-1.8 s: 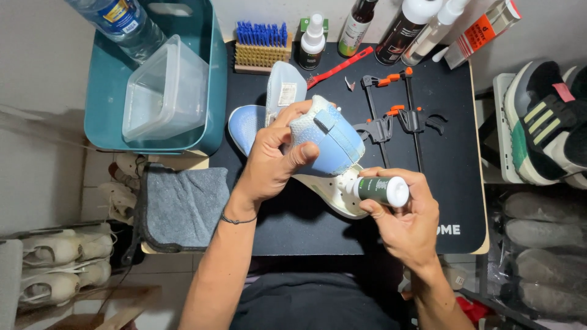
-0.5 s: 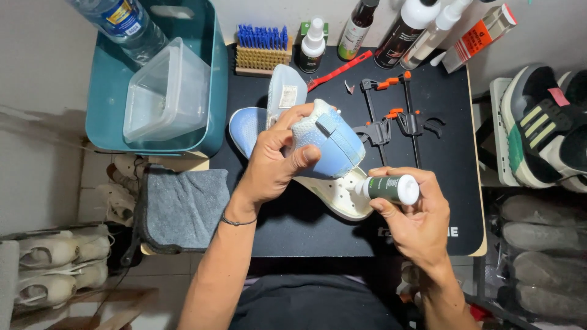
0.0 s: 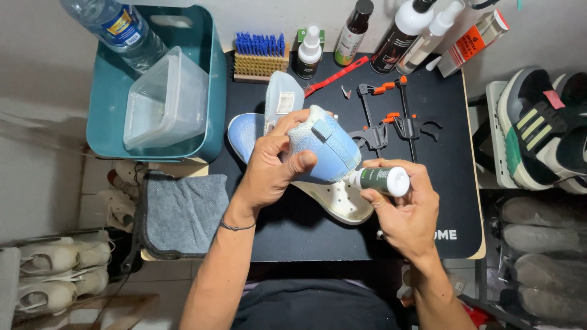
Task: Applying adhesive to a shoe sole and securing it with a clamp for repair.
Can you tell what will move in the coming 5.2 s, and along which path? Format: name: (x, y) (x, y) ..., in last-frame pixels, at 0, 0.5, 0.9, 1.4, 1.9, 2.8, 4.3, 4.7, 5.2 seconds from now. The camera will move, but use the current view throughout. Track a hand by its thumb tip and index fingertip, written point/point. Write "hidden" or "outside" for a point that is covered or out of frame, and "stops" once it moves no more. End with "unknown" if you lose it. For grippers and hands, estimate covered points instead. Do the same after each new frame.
white glue bottle with dark green label: (380, 180) (382, 177) (384, 189) (381, 197) (393, 196) (397, 196) (388, 213) (397, 206) (396, 207)
left hand: (323, 158)/(320, 164) (323, 158)/(321, 161) (323, 158)/(320, 165) (315, 155)/(328, 129) (317, 154)/(330, 134) (326, 162)/(321, 166) (320, 158)/(328, 129) (324, 161)/(332, 141) (329, 163)/(337, 140)
right hand: (361, 189)/(383, 163) (361, 186)/(383, 160) (365, 198)/(388, 173) (363, 213)/(379, 184) (376, 210)/(396, 182) (374, 206)/(397, 180) (372, 227)/(392, 196) (375, 222)/(397, 194) (375, 219)/(396, 192)

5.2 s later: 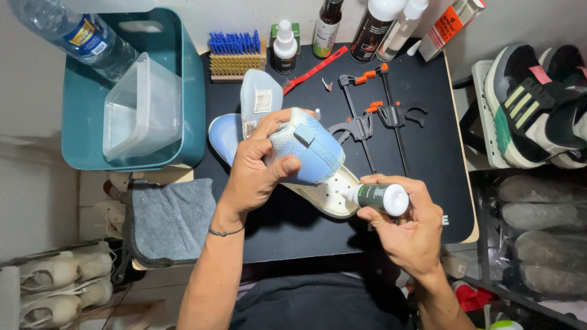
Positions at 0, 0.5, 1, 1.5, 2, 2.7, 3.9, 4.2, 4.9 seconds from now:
white glue bottle with dark green label: (378, 197) (384, 199) (367, 189) (383, 195) (370, 197) (379, 186) (381, 191) (385, 192) (381, 198)
left hand: (299, 159)/(311, 135) (307, 160)/(307, 159) (305, 161)/(306, 160) (299, 161)/(307, 141) (299, 160)/(308, 142) (302, 160)/(305, 155) (306, 162)/(306, 160) (299, 160)/(311, 134) (299, 160)/(312, 138)
right hand: (357, 211)/(377, 182) (363, 204)/(384, 178) (347, 200)/(369, 173) (367, 210)/(384, 180) (354, 214)/(373, 182) (360, 197)/(379, 169) (364, 199)/(384, 172) (367, 206)/(384, 177) (362, 216)/(380, 186)

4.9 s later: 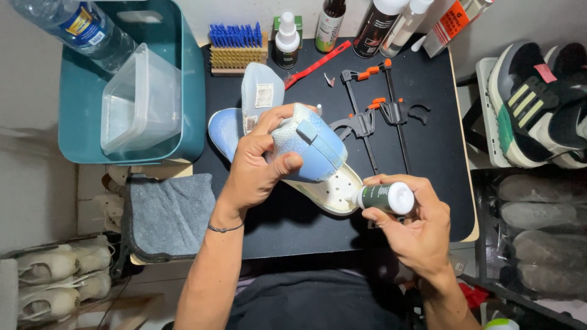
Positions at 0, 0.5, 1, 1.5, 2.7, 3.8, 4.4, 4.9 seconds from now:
white glue bottle with dark green label: (382, 197) (388, 190) (383, 180) (378, 175) (365, 170) (361, 159) (358, 153) (372, 170)
left hand: (301, 158)/(314, 136) (301, 158)/(311, 133) (307, 159)/(301, 163) stops
right hand: (363, 215)/(382, 185) (368, 207)/(388, 179) (361, 188)/(385, 163) (357, 185)/(381, 159) (342, 181)/(364, 154) (337, 168)/(356, 142) (334, 161)/(351, 136) (350, 179)/(372, 153)

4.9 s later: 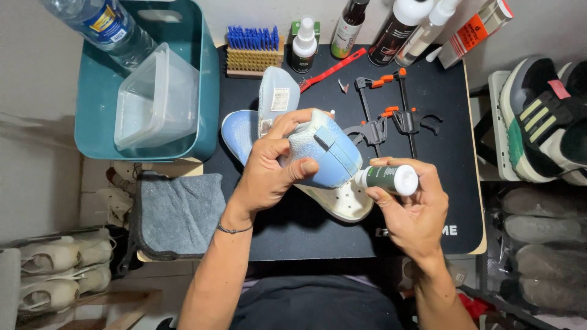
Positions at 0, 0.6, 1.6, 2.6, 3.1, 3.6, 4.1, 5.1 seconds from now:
white glue bottle with dark green label: (387, 179) (376, 184) (361, 172) (370, 168) (373, 171) (380, 182) (382, 183) (386, 199)
right hand: (364, 187)/(387, 162) (358, 196)/(379, 167) (336, 185)/(356, 160) (343, 181)/(361, 156) (344, 183)/(365, 156) (355, 189)/(379, 161) (358, 194)/(382, 167) (369, 214)/(388, 185)

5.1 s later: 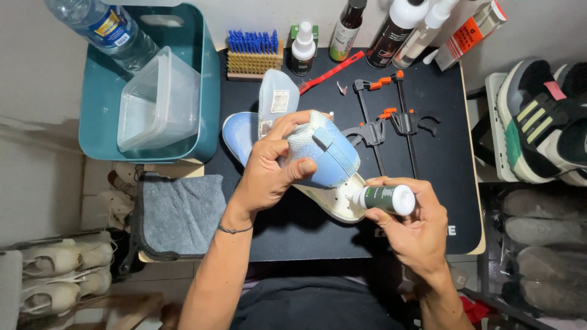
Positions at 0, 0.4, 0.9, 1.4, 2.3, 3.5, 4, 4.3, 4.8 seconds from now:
light blue sneaker with white sole: (305, 153) (306, 154) (308, 154) (311, 170) stops
white glue bottle with dark green label: (384, 199) (398, 185) (420, 181) (433, 156) (365, 81) (356, 93) (367, 92) stops
small white nozzle cap: (331, 114) (331, 114) (331, 114) (331, 114) hidden (355, 60) (351, 55) (357, 52) (367, 46)
left hand: (315, 165)/(324, 148) (323, 166)/(317, 168) (328, 170)/(323, 168) (361, 201)/(338, 192) (362, 155)/(340, 153) (344, 55)/(336, 58) (356, 64)/(349, 62) (359, 62)/(363, 53) (371, 47)/(382, 45)
right hand: (367, 213)/(386, 185) (384, 191)/(402, 170) (444, 183)/(421, 167) (469, 159)/(428, 153) (350, 99)/(364, 68) (345, 107)/(359, 77) (352, 101)/(369, 72) (348, 102)/(369, 76) (348, 104)/(366, 76)

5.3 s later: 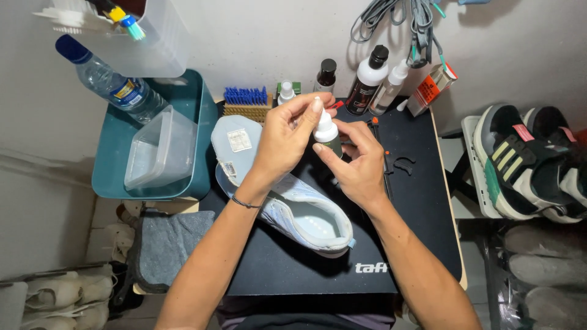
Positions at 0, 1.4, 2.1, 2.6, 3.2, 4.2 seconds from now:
light blue sneaker with white sole: (289, 206) (289, 206) (280, 207) (272, 199) (269, 193) (257, 197)
white glue bottle with dark green label: (327, 137) (304, 138) (303, 145) stops
small white nozzle cap: (318, 102) (299, 120) (302, 132) (302, 132) (302, 132) hidden
left hand: (327, 102)/(333, 99) (286, 152)/(292, 132) (268, 246)/(271, 223) (251, 227)/(253, 203) (239, 217)/(252, 198) (231, 224)/(238, 190)
right hand: (318, 148)/(331, 123) (296, 150)/(307, 130) (322, 260)/(324, 238) (310, 259)/(323, 249) (282, 274)/(288, 260) (277, 263)/(286, 271)

